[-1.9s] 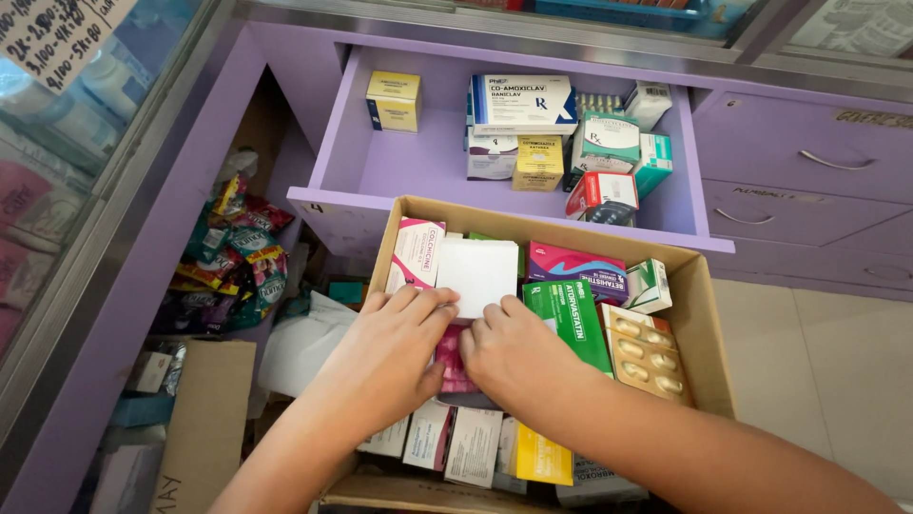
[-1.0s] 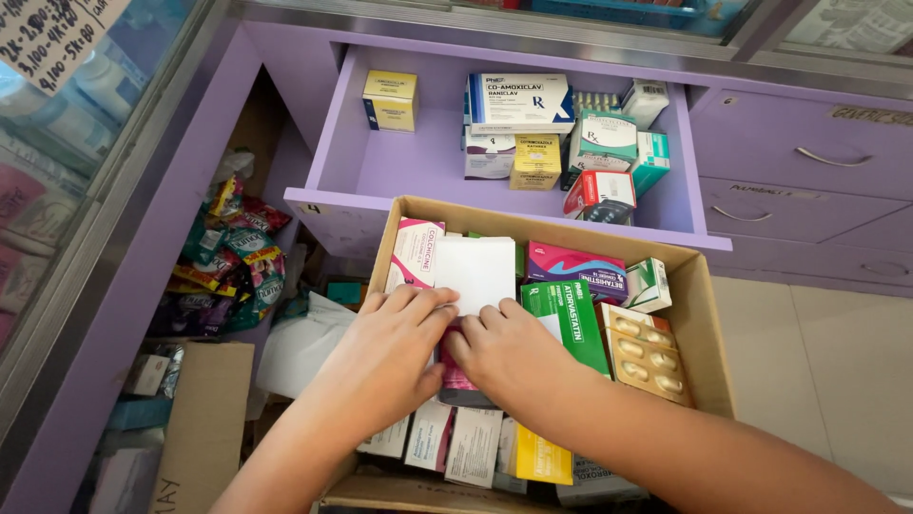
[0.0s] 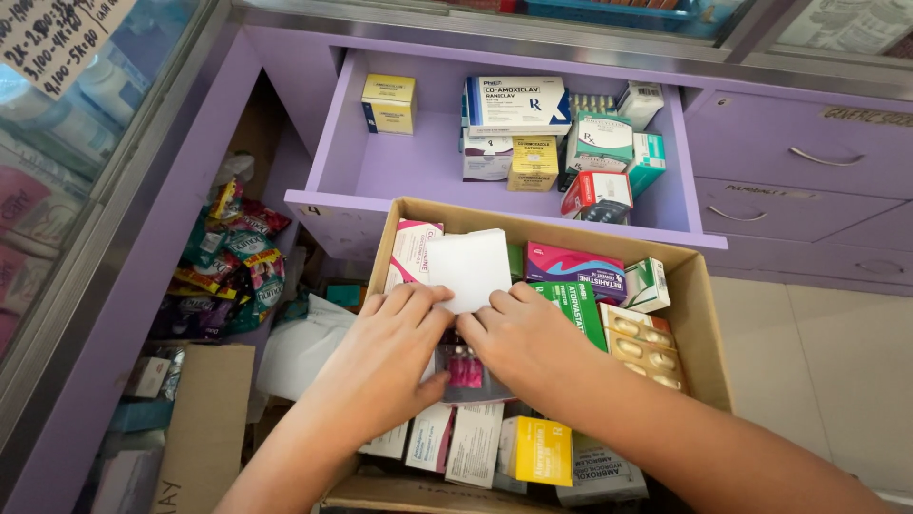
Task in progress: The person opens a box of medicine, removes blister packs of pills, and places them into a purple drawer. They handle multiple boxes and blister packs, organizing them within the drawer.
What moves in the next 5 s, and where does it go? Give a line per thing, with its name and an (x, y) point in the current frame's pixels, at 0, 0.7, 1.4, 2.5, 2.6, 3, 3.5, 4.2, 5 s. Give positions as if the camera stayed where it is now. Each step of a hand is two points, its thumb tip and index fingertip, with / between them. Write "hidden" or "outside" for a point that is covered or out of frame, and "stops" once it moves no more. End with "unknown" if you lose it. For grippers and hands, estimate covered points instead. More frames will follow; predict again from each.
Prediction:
white and red medicine box with flap: (468, 331) (468, 332) (465, 333) (480, 292) stops
small cut blister piece of capsules: hidden (469, 337) (460, 347) (571, 351) (586, 353) (602, 359) (607, 358) (588, 339) (672, 375)
left hand: (442, 381)/(451, 316) (439, 376)/(443, 339) (436, 380)/(448, 329) (539, 373)/(530, 345) (560, 372)/(554, 342) (580, 377)/(565, 356) (582, 374)/(568, 363) (496, 345)/(496, 327) (609, 411)/(623, 378)
right hand: (490, 351)/(477, 333) (488, 379)/(493, 377) (484, 376)/(487, 361) (593, 335)/(593, 328) (606, 335)/(594, 326) (612, 345)/(612, 340) (614, 347)/(608, 340) (577, 363)/(601, 323) (652, 392)/(673, 361)

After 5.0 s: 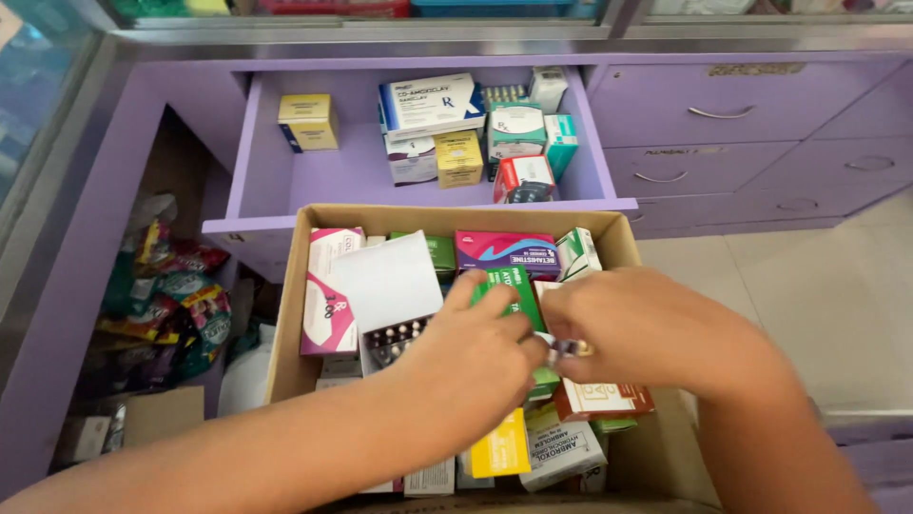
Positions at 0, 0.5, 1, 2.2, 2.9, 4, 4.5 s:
white and red medicine box with flap: (395, 317) (395, 317) (395, 317) (410, 354) (404, 345) (392, 339) (391, 337)
small cut blister piece of capsules: (566, 347) (626, 370) (632, 365) (597, 380) stops
blister pack of maroon and white capsules: (399, 340) (399, 340) (399, 340) (399, 340) (398, 366) (385, 361) (383, 359)
left hand: (518, 392)/(528, 358) (576, 397)/(603, 376) (583, 395)/(612, 371) (389, 384)/(393, 352) (353, 387)/(339, 364) (336, 375)/(336, 348) (333, 365)/(336, 344)
right hand: (556, 366)/(572, 333) (635, 377)/(636, 352) (640, 382)/(644, 355) (460, 394)/(455, 360) (421, 336)/(418, 334) (403, 374)/(383, 339) (411, 369)/(397, 346)

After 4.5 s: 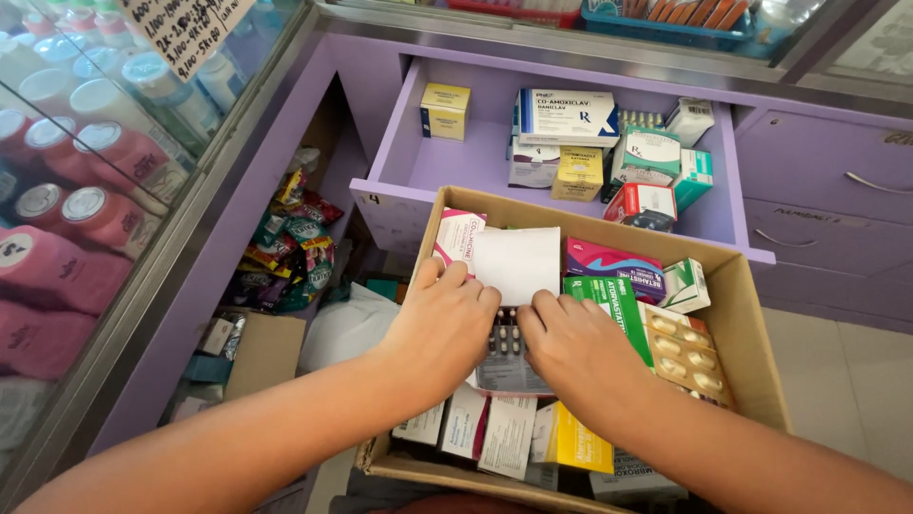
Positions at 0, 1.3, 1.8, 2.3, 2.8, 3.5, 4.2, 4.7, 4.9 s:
white and red medicine box with flap: (512, 320) (512, 320) (522, 322) (554, 343) stops
blister pack of maroon and white capsules: (506, 337) (504, 333) (521, 344) (749, 354) (776, 388) (744, 380) (740, 374) (665, 324) (597, 318)
blister pack of maroon and white capsules: hidden hidden hidden hidden (787, 407) (822, 376) (846, 375) (807, 380) (791, 382)
left hand: (471, 330)/(477, 311) (482, 337)/(484, 323) (498, 368)/(501, 324) (729, 335)/(753, 305) (796, 355)/(823, 333) (748, 356)/(776, 340) (765, 364)/(787, 339) (688, 330)/(726, 277) (588, 322)/(606, 269)
right hand: (539, 352)/(532, 328) (545, 354)/(532, 331) (548, 369)/(552, 341) (758, 382)/(803, 339) (813, 398)/(868, 398) (794, 398)/(854, 397) (806, 398)/(862, 393) (727, 361)/(737, 338) (644, 350)/(643, 319)

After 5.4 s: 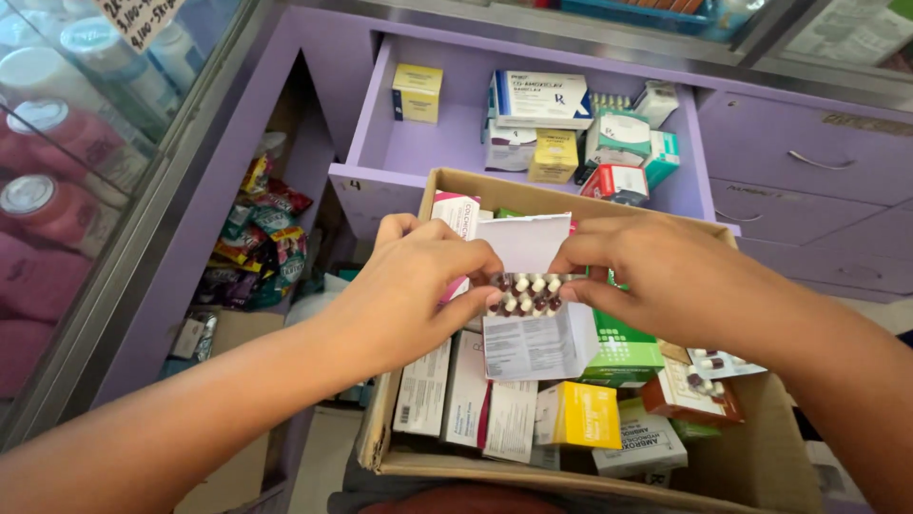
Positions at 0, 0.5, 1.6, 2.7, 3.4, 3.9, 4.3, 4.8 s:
white and red medicine box with flap: (532, 321) (532, 321) (511, 320) (519, 342) (518, 326) (511, 320) (506, 357) (492, 352)
blister pack of maroon and white capsules: (528, 294) (535, 283) (509, 303) (552, 331) (525, 336) (504, 334) (492, 363) (472, 336)
left hand: (496, 301)/(492, 284) (501, 305)/(501, 273) (483, 302)/(472, 295) (532, 306)/(541, 295) (495, 315)/(496, 287) (481, 367)/(459, 342) (435, 334)/(455, 302) (453, 322)/(446, 297)
right hand: (554, 306)/(557, 280) (564, 286)/(565, 268) (534, 302)/(533, 289) (554, 345)/(569, 335) (535, 343)/(531, 321) (524, 308)/(519, 310) (517, 331)/(517, 324) (506, 320)/(507, 309)

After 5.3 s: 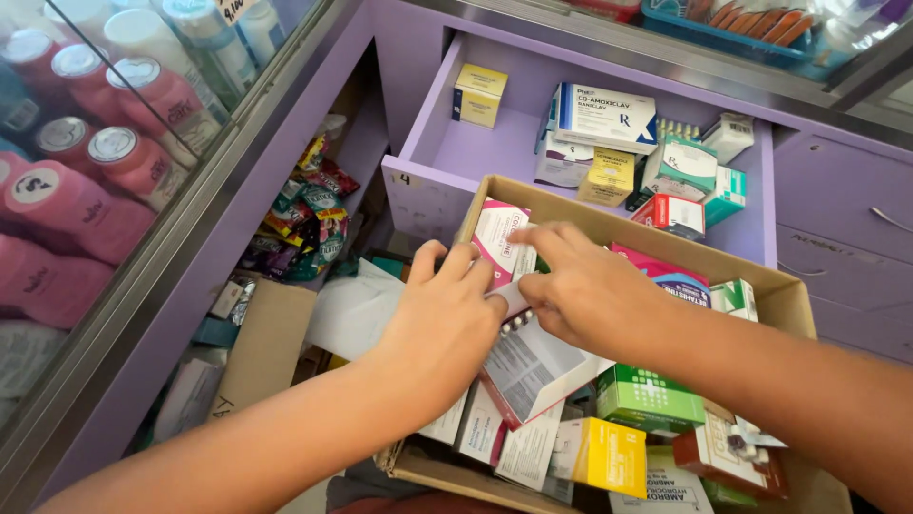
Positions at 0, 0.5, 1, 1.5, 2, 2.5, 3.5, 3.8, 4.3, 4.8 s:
white and red medicine box with flap: (532, 357) (528, 353) (526, 353) (530, 352) (599, 333) (582, 347) stops
blister pack of maroon and white capsules: (516, 321) (508, 324) (508, 321) (511, 325) hidden hidden (621, 325) stops
blister pack of maroon and white capsules: hidden hidden hidden hidden hidden (806, 356) (767, 341) (762, 344) (767, 325) (824, 317)
left hand: (476, 337)/(485, 314) (462, 328)/(469, 299) (464, 322)/(471, 294) (470, 330)/(479, 305) (639, 343)/(645, 324) (776, 339)/(771, 326) (722, 364)/(741, 301) (712, 365)/(756, 306) (762, 322)/(772, 287) (816, 292)/(808, 279)
right hand: (546, 312)/(548, 306) (535, 311)/(532, 296) (532, 309)/(532, 299) (552, 315)/(555, 307) (726, 357)/(723, 337) (881, 382)/(872, 357) (771, 377)/(802, 322) (772, 379)/(796, 323) (804, 360)/(842, 316) (858, 348)/(875, 326)

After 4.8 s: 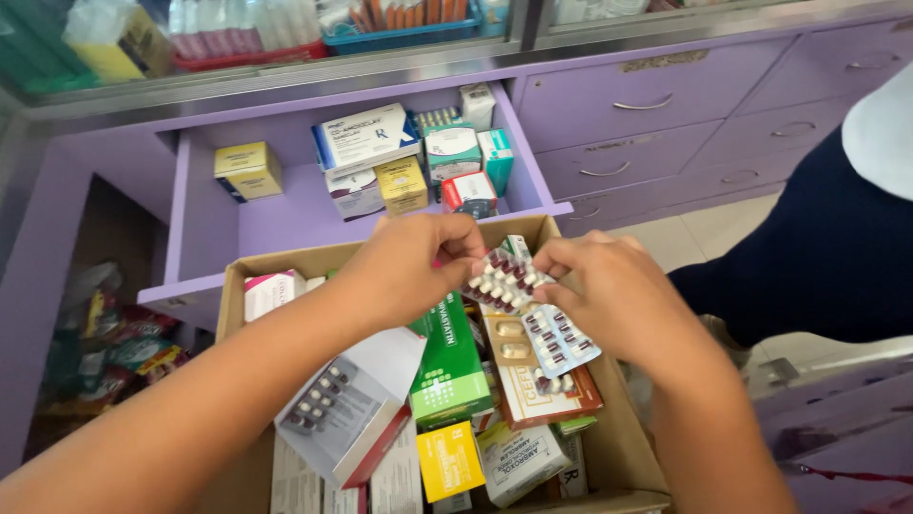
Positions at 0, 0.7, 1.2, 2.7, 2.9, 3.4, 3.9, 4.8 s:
white and red medicine box with flap: (349, 407) (353, 415) (345, 426) (346, 422) (348, 421) (350, 422) (361, 441) (361, 441)
blister pack of maroon and white capsules: (505, 281) (362, 353) (299, 415) (305, 417) (310, 415) (308, 406) (327, 399) (363, 387)
left hand: (478, 269)/(471, 260) (270, 422)/(266, 395) (219, 497)/(210, 482) (222, 507)/(237, 459) (224, 506)/(241, 463) (244, 481)/(241, 479) (455, 387)/(455, 381) (548, 328)/(557, 286)
right hand: (538, 293)/(542, 267) (371, 346)/(353, 333) (292, 405)/(282, 396) (301, 405)/(302, 395) (314, 388)/(319, 386) (312, 407)/(309, 389) (496, 371)/(502, 346) (594, 365)/(595, 324)

